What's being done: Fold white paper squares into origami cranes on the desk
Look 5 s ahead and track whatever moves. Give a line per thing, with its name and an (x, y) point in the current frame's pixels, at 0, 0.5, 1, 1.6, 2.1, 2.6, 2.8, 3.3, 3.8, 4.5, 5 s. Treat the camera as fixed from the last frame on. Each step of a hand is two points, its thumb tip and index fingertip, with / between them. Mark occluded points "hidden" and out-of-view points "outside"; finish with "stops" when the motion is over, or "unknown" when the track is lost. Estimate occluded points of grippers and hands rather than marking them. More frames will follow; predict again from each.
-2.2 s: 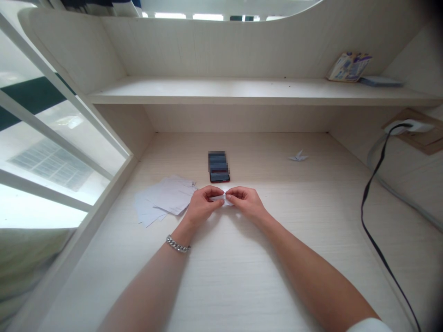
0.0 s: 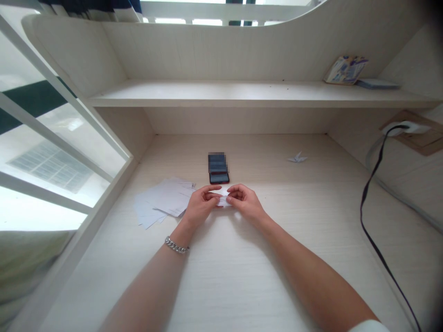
left hand: (221, 198)/(222, 189) (224, 200)/(223, 193) (223, 202)/(223, 195) (228, 204)/(227, 199) (223, 200)/(223, 194) (220, 195)/(220, 189) (225, 198)/(229, 191) (224, 197)/(223, 189) (224, 200)/(224, 198) (224, 202)/(224, 200) (221, 201)/(223, 199)

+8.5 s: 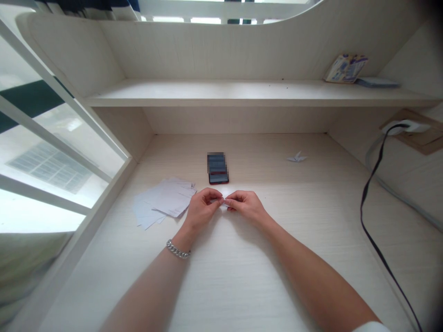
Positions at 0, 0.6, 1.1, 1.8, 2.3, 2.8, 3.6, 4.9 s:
right hand: (226, 201)/(225, 203) (228, 202)/(226, 204) (228, 202)/(225, 203) (233, 204)/(228, 206) (229, 202)/(227, 206) (230, 203)/(228, 207) (230, 204)/(226, 207) (229, 194)/(229, 191)

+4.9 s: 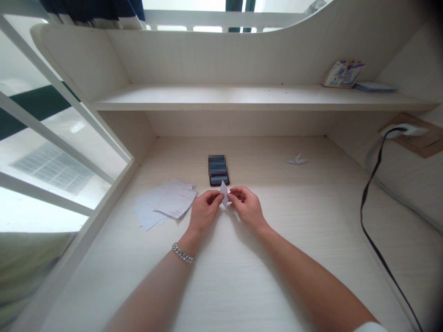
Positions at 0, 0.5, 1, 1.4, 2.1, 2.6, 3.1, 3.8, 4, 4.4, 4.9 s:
left hand: (223, 197)/(223, 195) (223, 197)/(220, 195) (223, 197)/(220, 193) (222, 197)/(221, 195) (225, 199)/(226, 197) (226, 201)/(229, 196) (225, 201)/(234, 195) (226, 200)/(228, 197) (225, 200)/(227, 196) (225, 198)/(223, 196) (225, 198)/(222, 191)

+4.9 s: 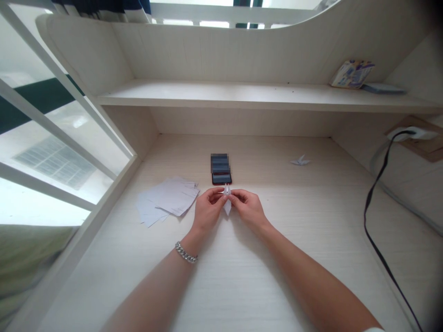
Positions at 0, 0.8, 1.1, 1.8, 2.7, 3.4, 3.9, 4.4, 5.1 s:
right hand: (230, 197)/(227, 195) (230, 197)/(229, 195) (232, 194)/(231, 195) (231, 196)/(231, 191) (232, 197)/(233, 192) (233, 195)/(234, 191) (234, 194)/(234, 187) (234, 194)/(237, 188) (226, 202)/(228, 206)

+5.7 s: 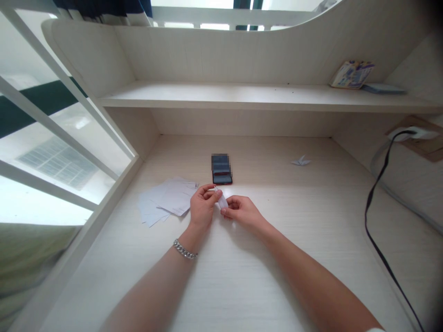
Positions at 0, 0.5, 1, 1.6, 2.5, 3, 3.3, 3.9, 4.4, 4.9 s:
white folded origami paper: (222, 201) (231, 194) (227, 196) (229, 198) (228, 202) (229, 200) (228, 200) (228, 199) stops
left hand: (221, 193)/(214, 187) (226, 196)/(220, 189) (227, 198)/(222, 194) (229, 200)/(227, 195) (225, 205)/(228, 203) (228, 201)/(224, 197) (228, 201)/(223, 196) (228, 200)/(223, 196) (228, 199)/(222, 193) (228, 198)/(221, 191)
right hand: (220, 210)/(223, 208) (237, 190)/(236, 193) (230, 198)/(233, 195) (231, 199)/(233, 195) (232, 200)/(229, 200) (231, 201)/(235, 198) (230, 200)/(234, 198) (229, 200)/(235, 197) (230, 197)/(236, 192) (230, 198)/(235, 190)

